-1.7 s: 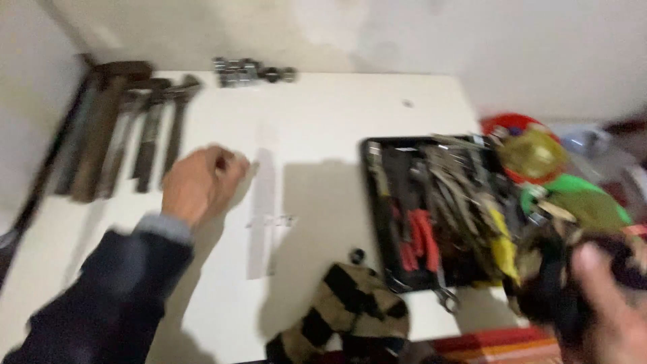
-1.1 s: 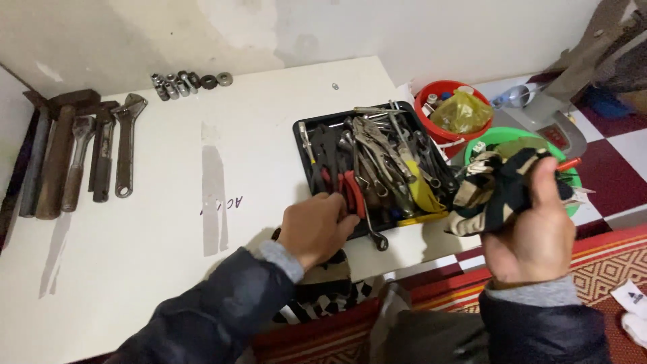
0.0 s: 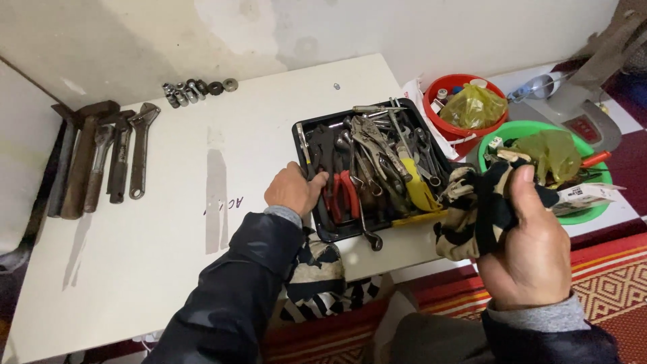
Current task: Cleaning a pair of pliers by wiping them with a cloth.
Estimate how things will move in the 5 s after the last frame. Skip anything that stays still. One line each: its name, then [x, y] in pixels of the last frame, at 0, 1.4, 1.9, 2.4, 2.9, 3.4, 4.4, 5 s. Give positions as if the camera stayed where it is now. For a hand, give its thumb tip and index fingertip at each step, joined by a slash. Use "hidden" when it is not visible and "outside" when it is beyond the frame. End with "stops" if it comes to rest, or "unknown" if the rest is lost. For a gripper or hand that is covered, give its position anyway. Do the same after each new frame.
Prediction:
groove-joint pliers with black and yellow handles: [308, 165] [287, 137] [310, 164] [322, 178] [259, 172] [229, 186] [247, 184] [239, 188]
black and beige striped cloth: [483, 210] [465, 209] [387, 177] [325, 216] [242, 222] [186, 199] [176, 169] [186, 181]
left hand: [325, 173]/[299, 180] [286, 147]/[285, 155] [266, 194]/[282, 187] [311, 233]/[314, 216] [247, 243]/[241, 230] [206, 241]/[207, 221] [202, 248]/[211, 221] [209, 242]/[213, 223]
right hand: [527, 166]/[500, 167] [494, 165]/[470, 205] [398, 148]/[387, 141] [317, 190]/[319, 187] [233, 173]/[227, 205] [196, 210]/[190, 167] [187, 173]/[181, 145] [180, 187]/[185, 178]

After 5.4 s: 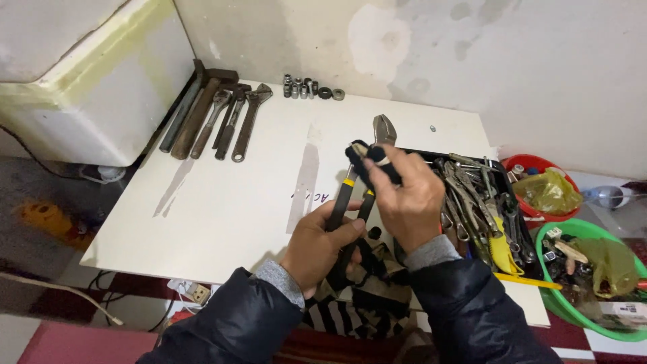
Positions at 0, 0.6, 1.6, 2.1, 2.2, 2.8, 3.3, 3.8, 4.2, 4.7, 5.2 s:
groove-joint pliers with black and yellow handles: [356, 186] [360, 179] [378, 204] [369, 201] [366, 198] [365, 197] [371, 197] [357, 195] [363, 198] [369, 197] [361, 203]
black and beige striped cloth: [369, 162] [395, 164] [440, 149] [426, 149] [419, 152] [385, 172] [388, 174] [383, 198] [394, 187] [391, 177] [377, 177]
left hand: [364, 221]/[363, 206] [362, 218]/[363, 201] [368, 244]/[373, 226] [373, 254]/[371, 209] [376, 252]/[371, 209] [371, 244]/[377, 222] [375, 245]/[380, 223] [365, 245]/[383, 228] [369, 240]/[385, 243] [381, 243]/[392, 233] [375, 247]/[384, 249]
right hand: [367, 163]/[372, 155] [383, 156]/[384, 162] [427, 144]/[429, 132] [418, 136]/[413, 127] [408, 148]/[407, 138] [372, 175]/[368, 169] [377, 176]/[376, 169] [368, 196]/[382, 188] [372, 193]/[383, 191] [380, 176]/[389, 169] [367, 184]/[370, 172]

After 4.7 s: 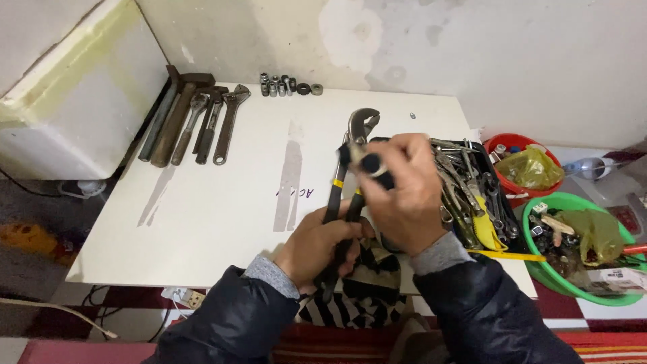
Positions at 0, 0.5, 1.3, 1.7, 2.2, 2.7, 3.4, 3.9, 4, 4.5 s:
groove-joint pliers with black and yellow handles: [346, 186] [339, 193] [348, 197] [356, 206] [361, 211] [357, 206] [355, 205] [332, 198] stops
black and beige striped cloth: [364, 164] [351, 165] [362, 152] [378, 143] [396, 150] [393, 151] [402, 141] [339, 176] [340, 175] [331, 179]
left hand: [360, 229]/[372, 220] [356, 234]/[365, 235] [356, 238]/[352, 241] [359, 241]/[362, 238] [362, 242]/[362, 226] [360, 244]/[355, 243] [359, 235]/[372, 229] [351, 216]/[356, 210] [352, 216]/[358, 212] [346, 222]/[352, 216]
right hand: [353, 164]/[361, 156] [342, 173]/[344, 161] [358, 156]/[360, 143] [376, 135]/[374, 128] [394, 134]/[393, 128] [383, 138]/[385, 127] [389, 134]/[391, 130] [334, 169]/[347, 155] [329, 177]/[344, 156] [333, 186]/[338, 172]

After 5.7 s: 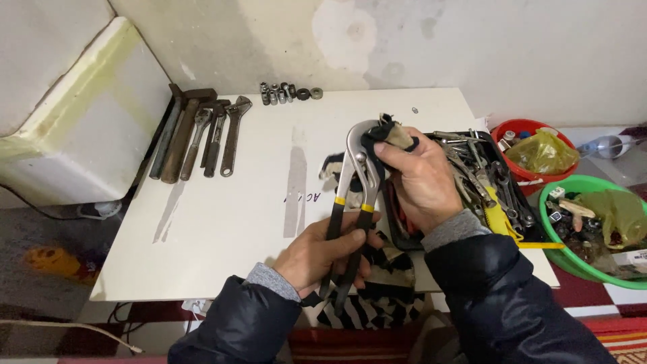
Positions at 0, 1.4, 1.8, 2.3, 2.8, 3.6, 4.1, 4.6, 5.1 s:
groove-joint pliers with black and yellow handles: [354, 202] [355, 209] [352, 210] [345, 206] [350, 209] [341, 198] [335, 199] [330, 192] [334, 193]
black and beige striped cloth: [382, 144] [389, 151] [385, 149] [354, 167] [368, 147] [365, 168] [366, 178] [362, 178] [367, 179]
left hand: [363, 233]/[379, 218] [359, 227]/[354, 223] [360, 227]/[360, 231] [354, 225]/[353, 233] [356, 229]/[348, 216] [364, 216]/[367, 215] [349, 209]/[350, 213] [347, 202]/[350, 205] [353, 207]/[354, 213]
right hand: [376, 149]/[386, 140] [382, 139]/[384, 135] [376, 151]/[380, 135] [341, 177]/[341, 142] [364, 146]/[366, 133] [343, 174]/[369, 141] [352, 187]/[357, 167] [342, 181]/[351, 166] [349, 189]/[357, 176]

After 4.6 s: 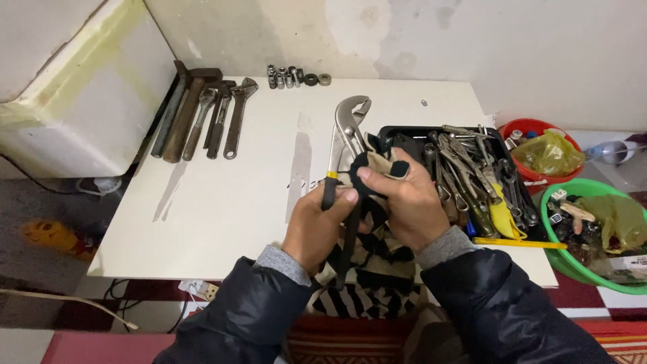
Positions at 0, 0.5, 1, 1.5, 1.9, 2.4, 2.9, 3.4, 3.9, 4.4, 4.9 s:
groove-joint pliers with black and yellow handles: [340, 179] [343, 181] [344, 182] [351, 186] [347, 183] [343, 192] [346, 176] [344, 175] [347, 184] [348, 184] [353, 189]
black and beige striped cloth: [374, 167] [379, 168] [376, 166] [380, 148] [378, 153] [352, 173] [369, 166] [368, 175] [380, 164] [407, 145] [390, 150]
left hand: [356, 191]/[359, 194] [362, 196]/[363, 202] [355, 197]/[358, 204] [364, 202]/[367, 198] [362, 202]/[358, 186] [361, 208]/[366, 207] [357, 206]/[345, 178] [367, 218]/[333, 177] [374, 224]/[338, 194] [376, 224]/[339, 198] [372, 223]/[345, 203]
right hand: [354, 169]/[364, 154] [360, 178]/[369, 164] [352, 171]/[370, 158] [346, 151]/[365, 152] [366, 158]/[381, 147] [347, 175]/[352, 164] [357, 162]/[359, 155] [368, 168]/[382, 159] [364, 162]/[384, 152] [404, 122]/[423, 115] [368, 155]/[375, 141]

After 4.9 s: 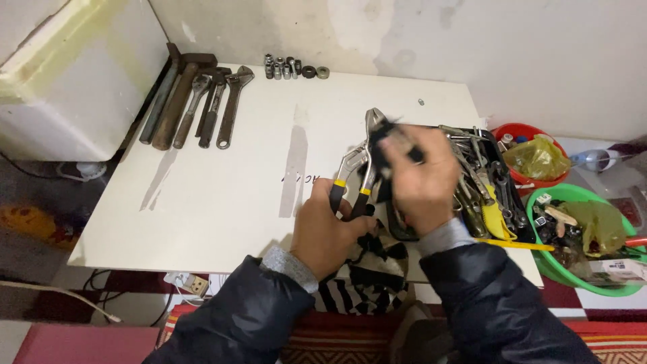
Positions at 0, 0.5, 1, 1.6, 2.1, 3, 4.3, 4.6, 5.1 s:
groove-joint pliers with black and yellow handles: [353, 184] [366, 197] [362, 199] [367, 204] [370, 203] [376, 207] [375, 203] [372, 199] [382, 202]
black and beige striped cloth: [392, 147] [402, 139] [410, 165] [405, 168] [402, 170] [398, 163] [414, 163] [422, 162] [406, 142]
left hand: [371, 219]/[344, 198] [372, 235]/[354, 203] [361, 234]/[361, 209] [368, 238]/[376, 226] [372, 238]/[380, 228] [379, 237]/[383, 227] [405, 239]/[366, 182] [392, 239]/[363, 181] [396, 242]/[397, 197]
right hand: [370, 151]/[378, 137] [404, 128]/[406, 123] [406, 124]/[407, 136] [403, 128]/[397, 144] [397, 131]/[393, 146] [406, 120]/[399, 135] [412, 125]/[412, 142] [442, 115]/[430, 125] [408, 131]/[408, 128]

